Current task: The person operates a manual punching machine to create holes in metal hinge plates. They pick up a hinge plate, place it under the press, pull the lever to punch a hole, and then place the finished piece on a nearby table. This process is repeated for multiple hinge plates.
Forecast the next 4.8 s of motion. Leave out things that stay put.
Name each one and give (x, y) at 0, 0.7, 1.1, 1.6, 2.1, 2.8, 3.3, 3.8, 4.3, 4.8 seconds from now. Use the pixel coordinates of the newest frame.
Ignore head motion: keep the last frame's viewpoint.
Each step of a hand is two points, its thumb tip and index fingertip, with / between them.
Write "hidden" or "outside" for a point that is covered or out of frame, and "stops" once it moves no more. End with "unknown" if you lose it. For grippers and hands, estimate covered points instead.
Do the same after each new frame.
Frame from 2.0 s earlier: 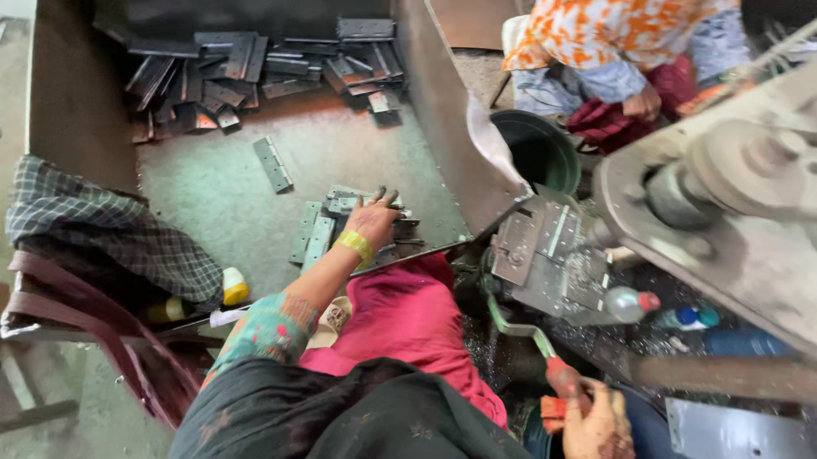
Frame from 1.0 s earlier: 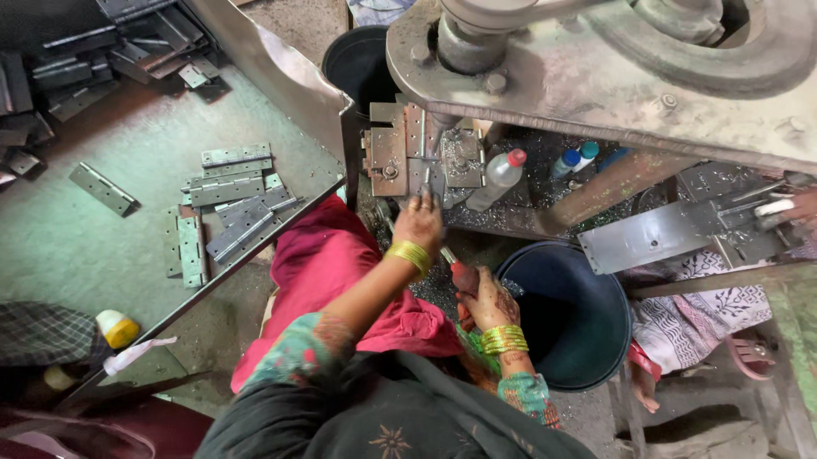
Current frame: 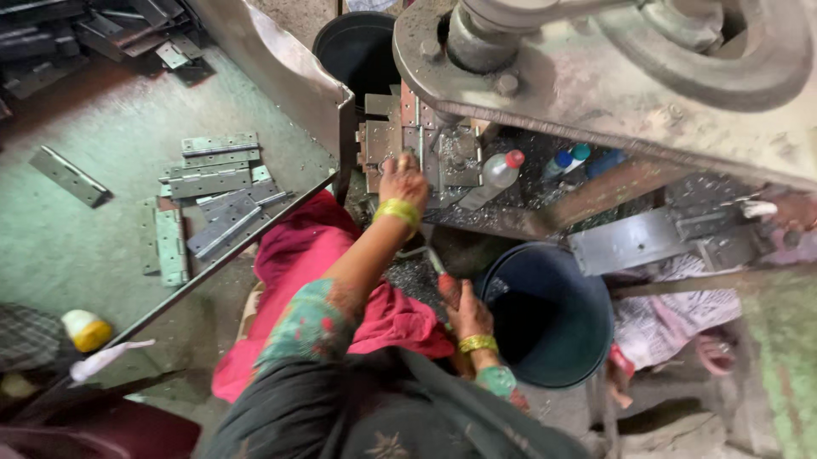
steel hinge: (421, 150) (421, 149) (420, 142) (421, 134) (418, 127) (445, 166) (424, 179) (421, 160) (421, 145) (415, 127)
left hand: (413, 183)/(409, 182) (421, 190)/(410, 200) (419, 180)/(408, 187) (416, 177)/(412, 169) (401, 145)/(407, 112) (444, 196)/(444, 189) (423, 214)/(416, 184) (420, 193)/(416, 179) (419, 172)/(413, 164) (415, 157)/(410, 146)
right hand: (439, 302)/(462, 274) (446, 303)/(468, 275) (447, 304)/(471, 276) (444, 307)/(464, 286) (441, 308)/(464, 283) (443, 298)/(465, 277) (453, 294)/(472, 275) (443, 300)/(461, 280) (448, 307)/(472, 281) (451, 305)/(470, 287)

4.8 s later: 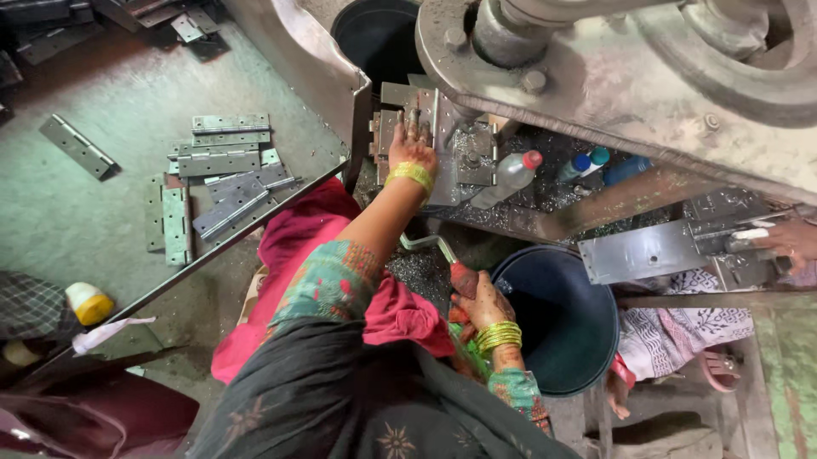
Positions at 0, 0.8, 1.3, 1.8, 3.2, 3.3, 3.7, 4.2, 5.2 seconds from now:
steel hinge: hidden hidden (225, 184) (424, 181) (434, 157) (435, 156) (433, 144) (435, 128) (430, 173)
left hand: (428, 149)/(424, 138) (217, 168)/(207, 138) (232, 159)/(230, 158) (402, 183)/(418, 158) (427, 193)/(423, 173) (429, 189)/(423, 177) (433, 181)/(427, 162) (423, 158)/(422, 145) (448, 178)/(444, 164)
right hand: (454, 303)/(475, 286) (456, 298)/(478, 278) (455, 297)/(476, 278) (446, 300)/(469, 283) (437, 295)/(460, 273) (444, 296)/(466, 277) (442, 303)/(468, 278) (445, 298)/(465, 279) (444, 299)/(470, 273)

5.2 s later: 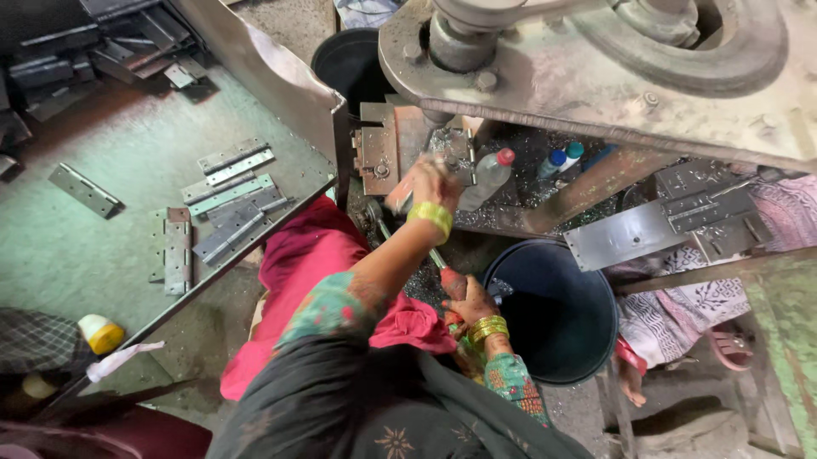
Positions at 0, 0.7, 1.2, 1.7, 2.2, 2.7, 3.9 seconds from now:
steel hinge: (415, 182) (416, 169) (414, 157) (416, 139) (412, 125) stops
steel hinge: (232, 238) (232, 238) (232, 238) (232, 238) (232, 238) (257, 219) (417, 168)
left hand: (432, 185)/(427, 173) (417, 202)/(416, 178) (419, 183)/(412, 173) (414, 182)/(410, 173) (400, 171)/(402, 160) (237, 227)/(242, 219) (418, 202)/(418, 178)

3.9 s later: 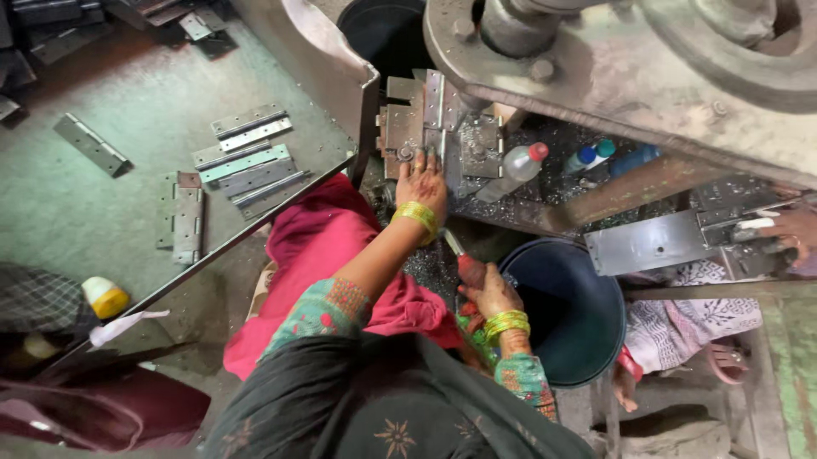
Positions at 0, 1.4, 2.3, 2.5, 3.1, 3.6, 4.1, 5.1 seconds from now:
press lever with red grip: (470, 270) (457, 283) (465, 274) (471, 267) (473, 270) (466, 277) (463, 280) (471, 275)
steel hinge: (440, 153) (438, 112) (449, 159) (442, 168) (441, 139) (443, 124) (440, 111) (440, 102)
steel hinge: (188, 221) (188, 221) (188, 221) (188, 221) (188, 221) (188, 221) (188, 221) (176, 195)
left hand: (436, 188)/(439, 163) (435, 131)/(432, 109) (453, 180)/(450, 162) (432, 202)/(433, 183) (440, 168)/(434, 161) (442, 155)/(436, 140) (439, 138)/(433, 115) (203, 201)/(190, 193)

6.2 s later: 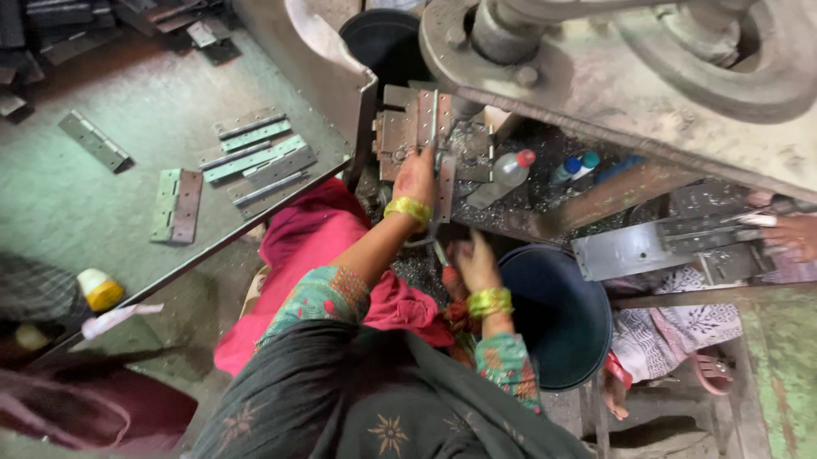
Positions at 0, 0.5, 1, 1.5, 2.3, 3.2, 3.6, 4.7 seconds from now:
press lever with red grip: (451, 277) (453, 281) (453, 283) (451, 285) (451, 287) (462, 271) (464, 266) (450, 282)
steel hinge: (440, 185) (435, 157) (435, 144) (434, 144) (432, 120) (442, 160) (436, 156) (432, 144)
left hand: (424, 174)/(427, 158) (433, 174)/(430, 154) (436, 174)/(428, 161) (426, 176)/(420, 178) (433, 145)/(430, 129) (456, 181)/(453, 165) (434, 185)/(431, 166) (433, 181)/(429, 184)
right hand: (449, 248)/(472, 226) (444, 300)/(469, 279) (444, 299)/(469, 275) (440, 299)/(467, 274) (446, 299)/(471, 277) (449, 289)/(478, 260) (461, 289)/(476, 274) (440, 298)/(466, 275)

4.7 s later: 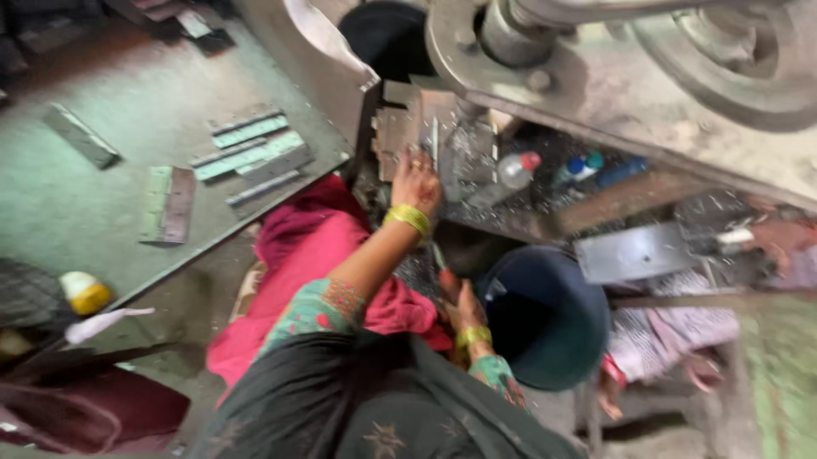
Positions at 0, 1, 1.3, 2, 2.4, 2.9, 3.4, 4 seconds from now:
steel hinge: (434, 143) (436, 115) stops
steel hinge: (273, 157) (273, 157) (273, 157) (295, 150) (298, 151) (289, 159) (435, 168) (434, 157)
left hand: (434, 181)/(430, 183) (417, 149)/(419, 132) (257, 181)/(244, 167) (288, 163)/(269, 130) (293, 169)/(279, 121) (275, 161)/(264, 148) (438, 215)/(444, 193) (428, 190)/(421, 190)

